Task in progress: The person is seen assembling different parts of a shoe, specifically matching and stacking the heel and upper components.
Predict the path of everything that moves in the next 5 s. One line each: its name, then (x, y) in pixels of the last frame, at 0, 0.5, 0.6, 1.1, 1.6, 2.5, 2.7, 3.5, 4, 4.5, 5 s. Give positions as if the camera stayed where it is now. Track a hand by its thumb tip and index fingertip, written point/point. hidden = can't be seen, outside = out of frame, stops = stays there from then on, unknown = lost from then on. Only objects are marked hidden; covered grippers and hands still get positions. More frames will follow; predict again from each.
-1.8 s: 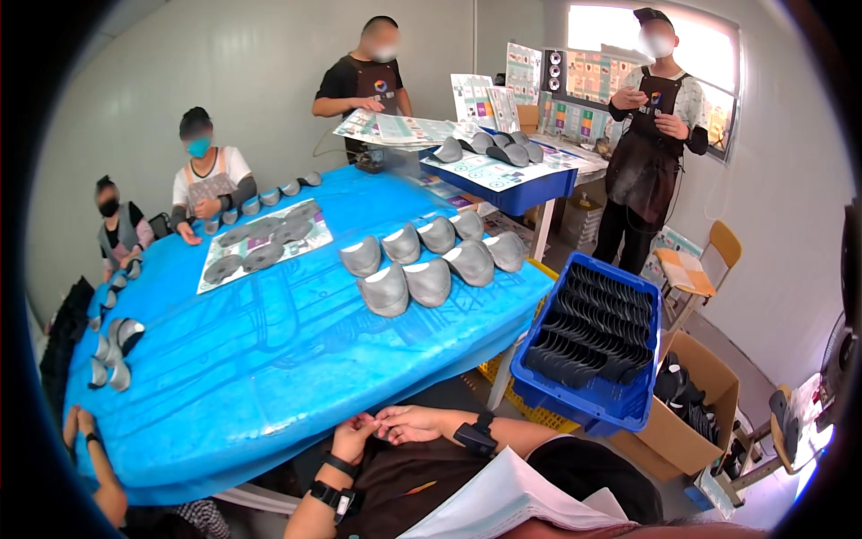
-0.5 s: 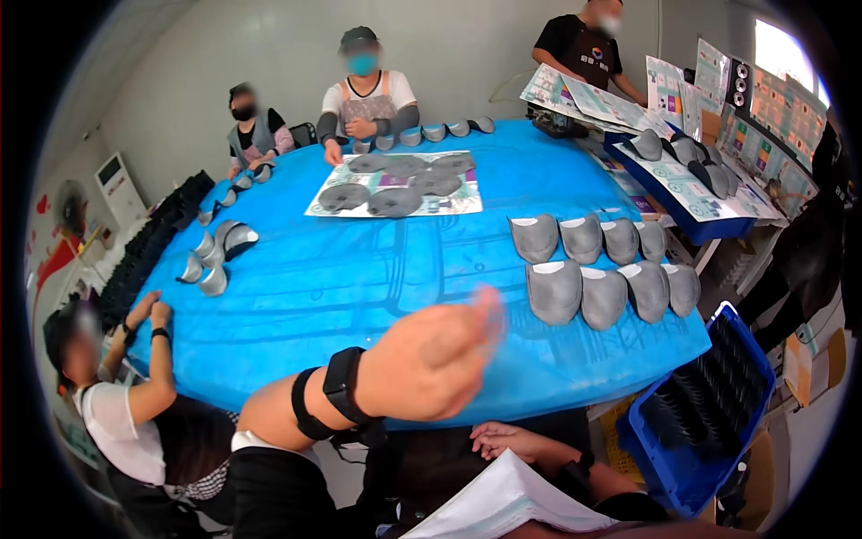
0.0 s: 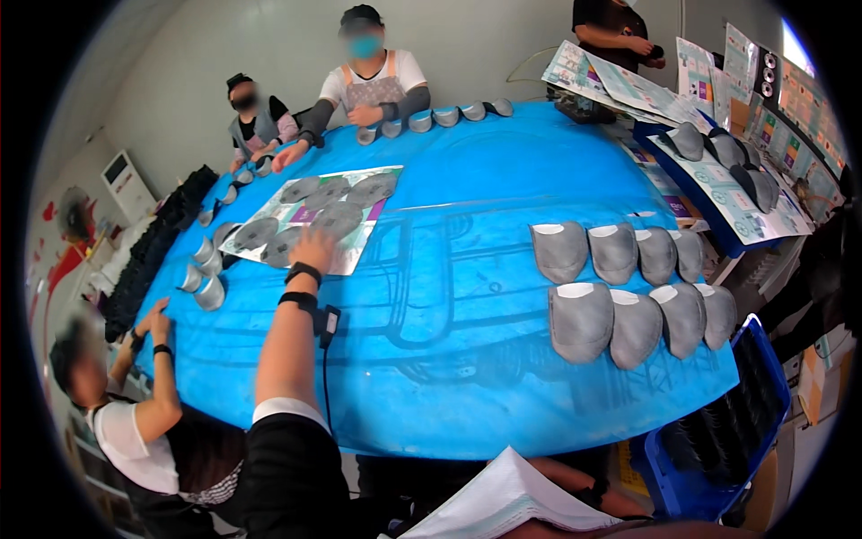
gray felt heel piece: (337, 220) (337, 222) (337, 223) (332, 255) (325, 278) (319, 355) (336, 357) (336, 357) (337, 347) (397, 404) (512, 510)
gray felt heel piece: (284, 247) (285, 248) (287, 249) (279, 269) (271, 296) (255, 354) (276, 363) stops
gray felt heel piece: (372, 189) (372, 189) (372, 189) (370, 215) (356, 235) (324, 249) (311, 250) (321, 242) (321, 242) (321, 242) hidden
left hand: (329, 236)/(318, 222) (330, 234)/(323, 231) (331, 237)/(323, 236) (322, 280)/(318, 270) (314, 306)/(312, 294) (316, 393)/(306, 370) (337, 398)/(327, 373) (333, 397)/(325, 371) (322, 385)/(308, 355) (268, 372)/(264, 370) (291, 380)/(286, 380)
right hand: (490, 458)/(483, 462) (485, 458)/(481, 465) (484, 458)/(480, 465) (484, 459)/(479, 462) (452, 395)/(435, 380) (356, 254)/(359, 245) (336, 257)/(345, 249) (351, 289)/(350, 280) (384, 373)/(376, 360) (429, 407)/(430, 390) (526, 464)/(533, 461)

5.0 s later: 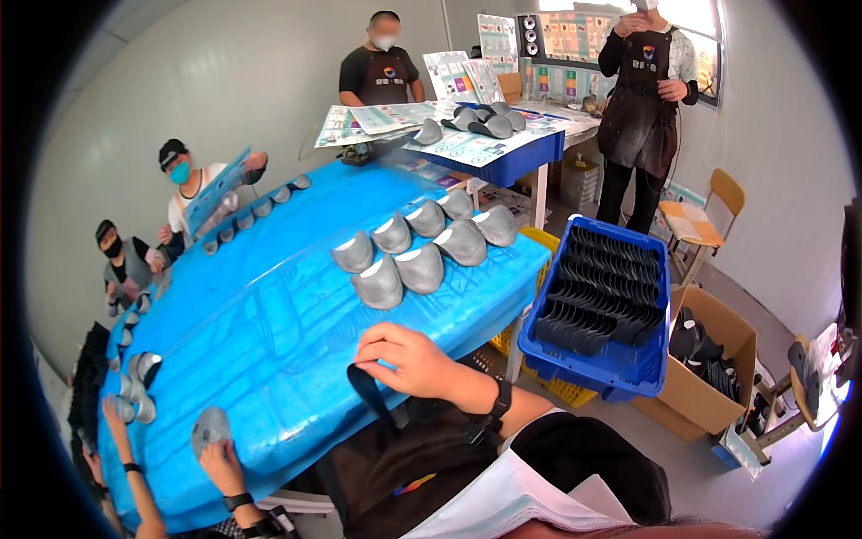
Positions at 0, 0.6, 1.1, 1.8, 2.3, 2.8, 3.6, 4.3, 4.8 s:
gray felt heel piece: (372, 396) (432, 405) (427, 409) (422, 388) (416, 404) (405, 413) (393, 390) (404, 389) (404, 378)
left hand: (227, 441)/(224, 442) (228, 439)/(225, 435) (387, 477)/(360, 418) (391, 444)/(311, 396) (270, 521)/(241, 426) (287, 496)/(266, 411) (374, 426)/(343, 385) (417, 431)/(377, 401) (401, 408)/(378, 398)
right hand: (364, 364)/(362, 355) (419, 358)/(419, 353) (422, 347)/(422, 338) (437, 325)/(435, 317) (405, 357)/(409, 352) (405, 381)/(407, 374) (427, 359)/(426, 353) (425, 341)/(429, 332) (424, 339)/(427, 329)

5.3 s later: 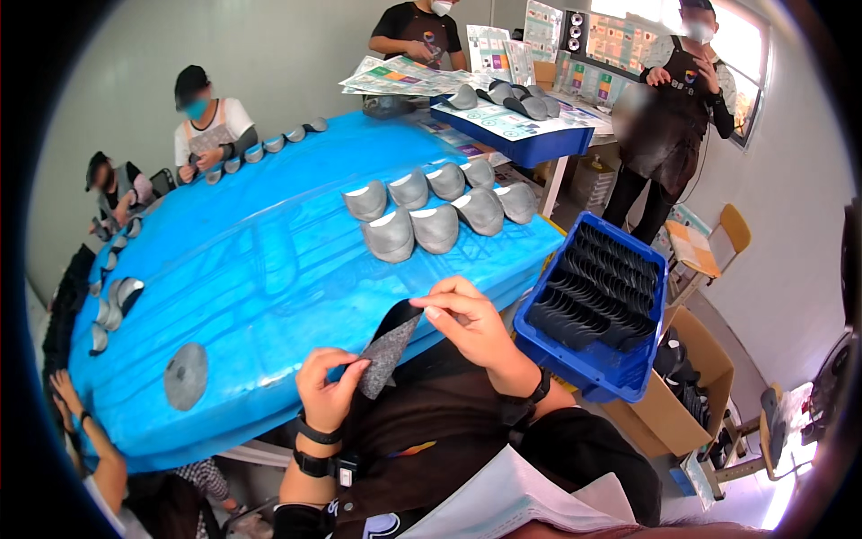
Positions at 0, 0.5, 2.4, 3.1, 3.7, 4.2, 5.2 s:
gray felt heel piece: (387, 348) (344, 342) (400, 395) (393, 404) (388, 396) (385, 392) (357, 347)
left hand: (359, 358)/(350, 356) (325, 358)/(310, 356) (388, 385)/(379, 356) (386, 391)/(367, 365) (378, 385)/(372, 367) (368, 377)/(367, 366) (322, 354)/(318, 346)
right hand: (427, 313)/(421, 283) (540, 357)/(636, 212) (601, 302)/(653, 222) (404, 384)/(397, 374) (400, 366)/(396, 360) (397, 361)/(395, 358) (386, 538)/(394, 514)

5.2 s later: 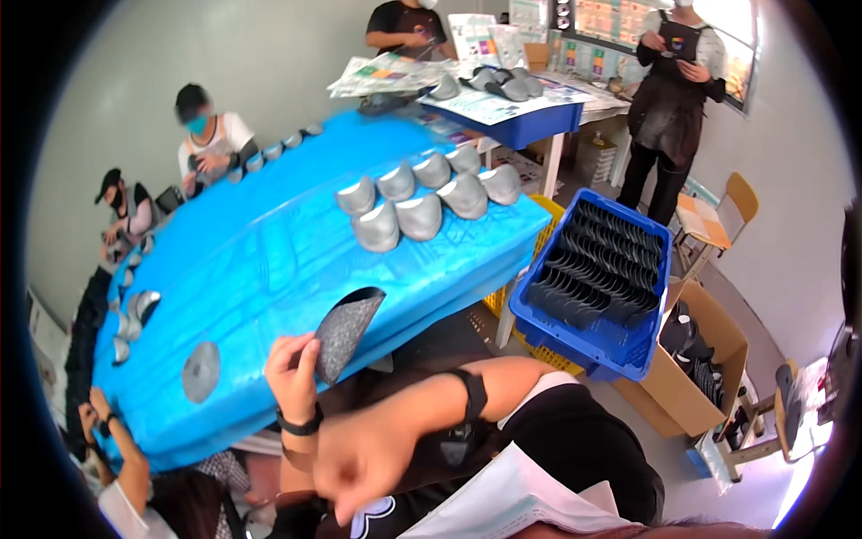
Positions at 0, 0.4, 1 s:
gray felt heel piece: (346, 331) (348, 340) (279, 339)
left hand: (313, 340)/(309, 332) (316, 345)/(309, 338) (256, 365)/(254, 365)
right hand: (361, 512)/(372, 489) (410, 312)/(413, 237) (417, 335)/(514, 243)

